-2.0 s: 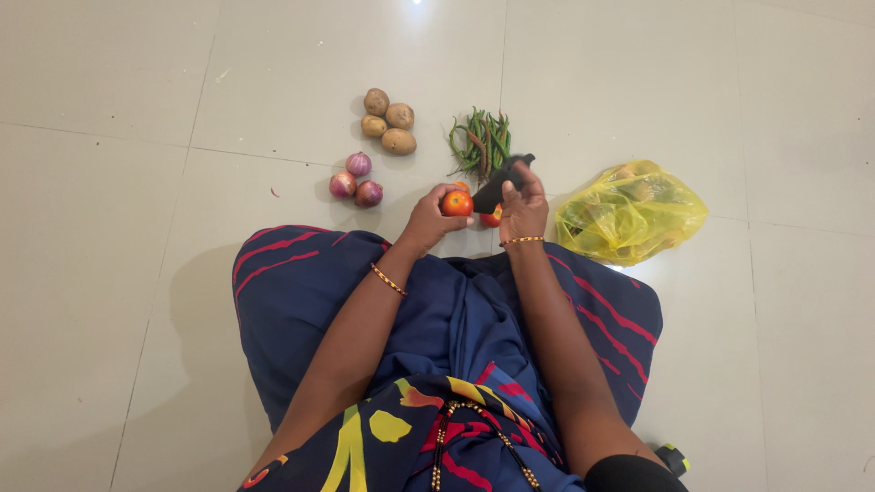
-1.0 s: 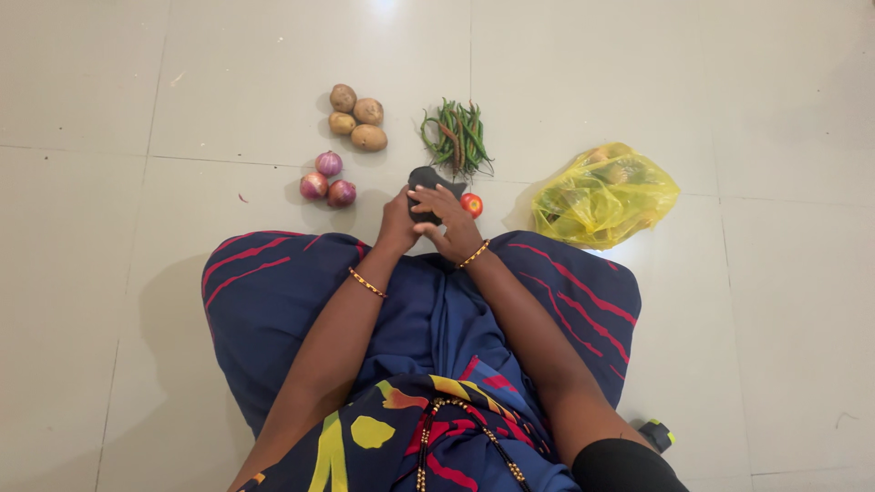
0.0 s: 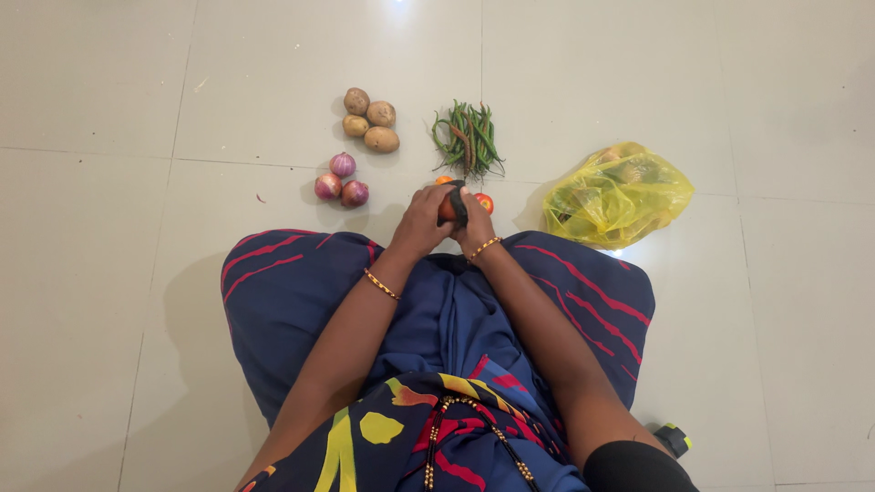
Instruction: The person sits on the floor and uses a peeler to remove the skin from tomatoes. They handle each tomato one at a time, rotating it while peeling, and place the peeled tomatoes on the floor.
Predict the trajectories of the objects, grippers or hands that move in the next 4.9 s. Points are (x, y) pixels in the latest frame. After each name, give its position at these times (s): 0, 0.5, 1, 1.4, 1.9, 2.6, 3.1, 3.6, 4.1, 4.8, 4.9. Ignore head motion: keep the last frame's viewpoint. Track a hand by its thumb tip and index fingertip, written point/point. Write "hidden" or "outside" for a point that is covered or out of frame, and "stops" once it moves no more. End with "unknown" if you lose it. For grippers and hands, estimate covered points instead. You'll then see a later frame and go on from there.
red tomato: (448, 208) (441, 191) (441, 190) (442, 201) (439, 210) (441, 210) (434, 206) (444, 217) (444, 217) (429, 199) (434, 199)
small black cloth: (457, 204) (457, 208) (452, 207) (455, 202) (448, 220) (455, 224) (442, 183) (451, 194) (451, 199) (430, 181) (434, 180)
left hand: (453, 222)/(451, 185) (439, 192)/(439, 178) (444, 203)/(444, 175) (446, 215)/(442, 183) (450, 223)/(449, 188) (457, 219)/(442, 192) (450, 216)/(427, 193) (452, 235)/(441, 169) (453, 234)/(446, 189) (444, 210)/(427, 175) (442, 215)/(428, 178)
right hand: (467, 189)/(448, 191) (471, 188)/(452, 198) (455, 189)/(451, 187) (449, 194)/(449, 184) (450, 195)/(438, 197) (458, 192)/(456, 206) (452, 200)/(455, 187) (460, 203)/(462, 189) (460, 202)/(460, 191) (440, 202)/(442, 187) (441, 202)/(444, 189)

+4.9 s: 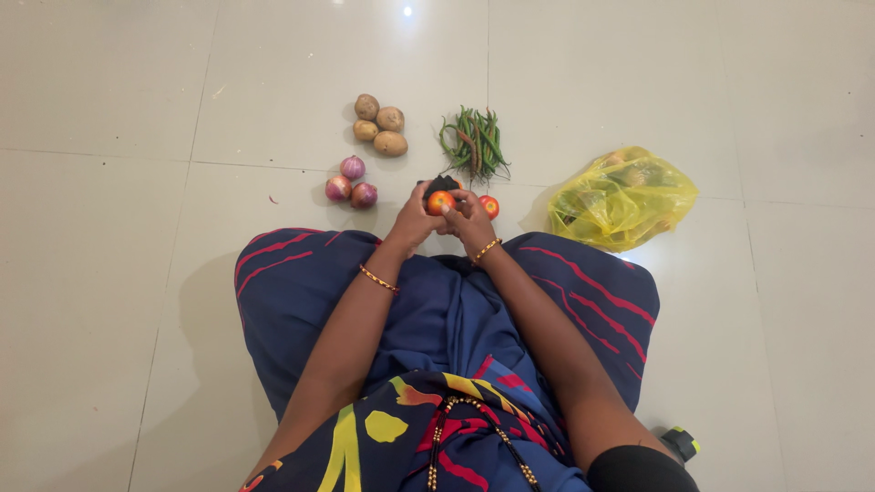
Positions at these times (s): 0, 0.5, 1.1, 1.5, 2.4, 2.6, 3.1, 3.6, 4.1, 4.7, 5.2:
red tomato: (440, 204) (444, 224) (470, 218) (469, 219) (463, 221) (463, 222) (463, 222) (465, 222) (465, 220) (469, 210) (463, 203)
small black cloth: (440, 186) (447, 196) hidden hidden hidden hidden hidden hidden hidden (430, 230) (440, 205)
left hand: (448, 220)/(434, 184) (442, 207)/(440, 185) (432, 251)/(435, 242) (424, 279)/(423, 271) (427, 278)/(424, 275) (430, 277)/(428, 274) (437, 274)/(435, 271) (438, 270)/(434, 269) (437, 274)/(433, 273) (427, 200)/(427, 203) (442, 210)/(439, 204)
right hand: (446, 207)/(449, 194) (447, 212)/(445, 207) (470, 200)/(468, 202) (467, 201)/(465, 203) (459, 203)/(459, 205) (459, 203)/(460, 205) (459, 204)/(460, 206) (461, 203)/(462, 205) (460, 203)/(462, 205) (464, 205)/(469, 198) (451, 208)/(466, 190)

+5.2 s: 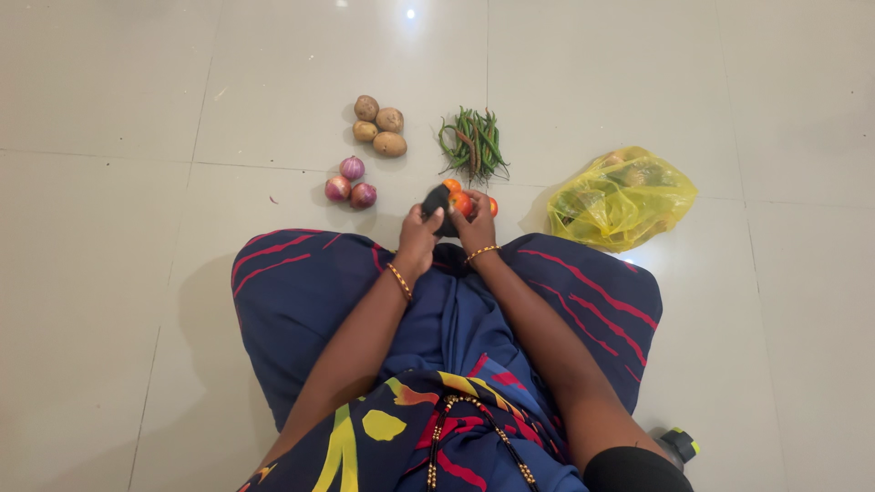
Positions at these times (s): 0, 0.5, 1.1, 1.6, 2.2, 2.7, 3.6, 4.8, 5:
red tomato: (461, 204) (444, 210) (452, 206) stops
left hand: (440, 211)/(437, 205) (421, 203)/(414, 198) (431, 196)/(438, 184) (442, 210)/(439, 183) (432, 201)/(432, 190) (441, 207)/(431, 178) (436, 206)/(408, 187) (449, 222)/(437, 201) (441, 212)/(427, 199)
right hand: (449, 208)/(463, 191) (433, 224)/(440, 197) (439, 217)/(456, 192) (452, 206)/(462, 186) (451, 218)/(448, 194) (458, 200)/(462, 187) (474, 196)/(465, 191) (456, 202)/(462, 186) (454, 204)/(460, 187)

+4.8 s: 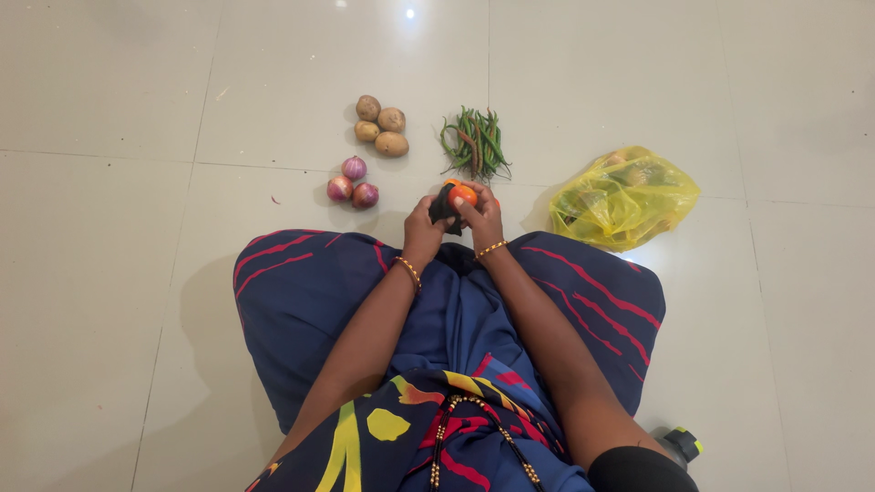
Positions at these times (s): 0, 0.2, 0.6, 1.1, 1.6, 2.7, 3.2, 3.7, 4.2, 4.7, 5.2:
red tomato: (462, 198) (460, 200) (459, 198) (462, 196) (446, 208) (453, 206) (461, 202) (444, 212) (453, 204) (461, 199) (445, 211)
small black cloth: (442, 206) (434, 200) (436, 190) (443, 192) (430, 194) (436, 191) (444, 192) (435, 191) stops
left hand: (451, 219)/(440, 199) (444, 210)/(430, 197) (444, 207)/(436, 187) (437, 198)/(436, 197) (427, 204)/(426, 187) (437, 198)/(432, 187) (444, 203)/(443, 190) (433, 197)/(433, 190) (434, 199)/(435, 192) (440, 202)/(439, 194) (428, 197)/(428, 193)
right hand: (459, 199)/(464, 184) (457, 201)/(463, 184) (452, 202)/(466, 185) (453, 201)/(467, 184) (435, 221)/(448, 194) (440, 219)/(455, 192) (446, 211)/(464, 187) (432, 226)/(447, 197) (439, 216)/(460, 193) (446, 208)/(470, 188) (433, 224)/(451, 198)

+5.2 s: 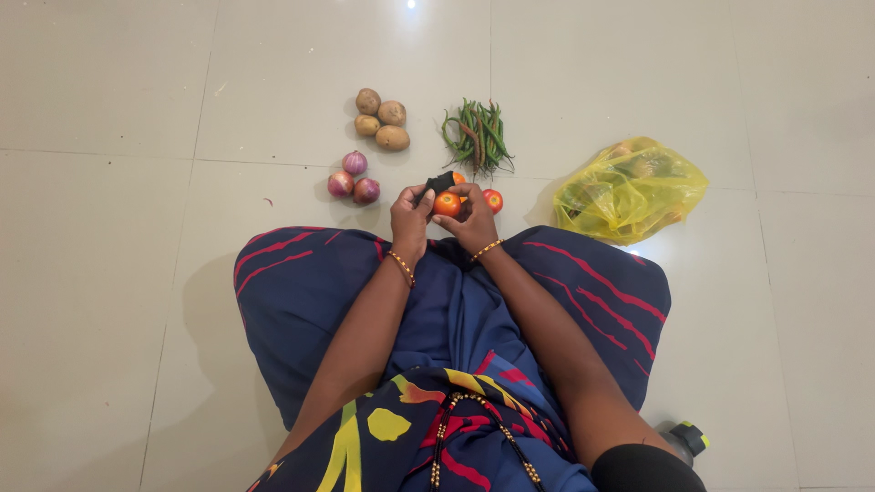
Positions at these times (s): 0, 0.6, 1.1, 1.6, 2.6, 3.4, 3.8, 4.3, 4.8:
red tomato: (447, 205) (455, 198) (436, 218) (452, 194) (458, 196) (469, 193) (470, 191) (466, 198) (465, 206)
small black cloth: (437, 184) (440, 183) (441, 185) (436, 181) (439, 188) (449, 195) stops
left hand: (430, 191)/(430, 187) (436, 194)/(435, 189) (430, 190)/(428, 186) (430, 190)/(428, 184) (438, 196)/(435, 191) (450, 203)/(446, 196) stops
right hand: (435, 219)/(453, 192) (442, 211)/(463, 186) (429, 237)/(440, 200) (461, 194)/(466, 184) (457, 199)/(459, 183) (469, 189)/(475, 184) (474, 185)/(475, 182) (469, 189)/(468, 182) (473, 192)/(462, 190)

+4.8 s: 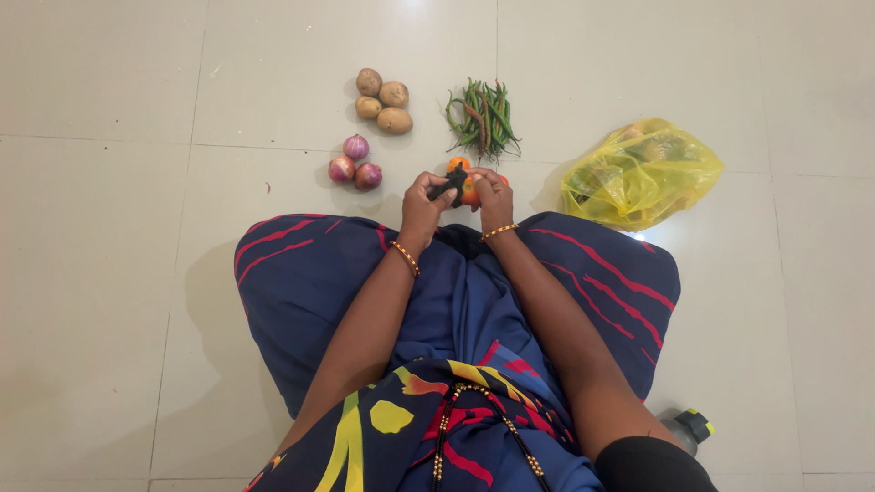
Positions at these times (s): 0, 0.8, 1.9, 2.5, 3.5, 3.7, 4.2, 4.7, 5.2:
small black cloth: (451, 183) (454, 180) (446, 182) (443, 183) (466, 190) (466, 192) (460, 191) (463, 185) (469, 189)
left hand: (455, 191)/(449, 184) (457, 188)/(450, 183) (451, 189)/(443, 184) (448, 188)/(440, 185) (468, 201)/(461, 194) (469, 204)/(461, 195) (461, 200)/(454, 194) (466, 196)/(455, 188) (473, 202)/(462, 190)
right hand: (478, 176)/(467, 173) (469, 177)/(482, 168) (475, 173)/(462, 167) (470, 178)/(459, 172) (504, 166)/(488, 175) (502, 164)/(482, 178) (493, 165)/(473, 184) (508, 167)/(492, 170) (501, 164)/(490, 171)

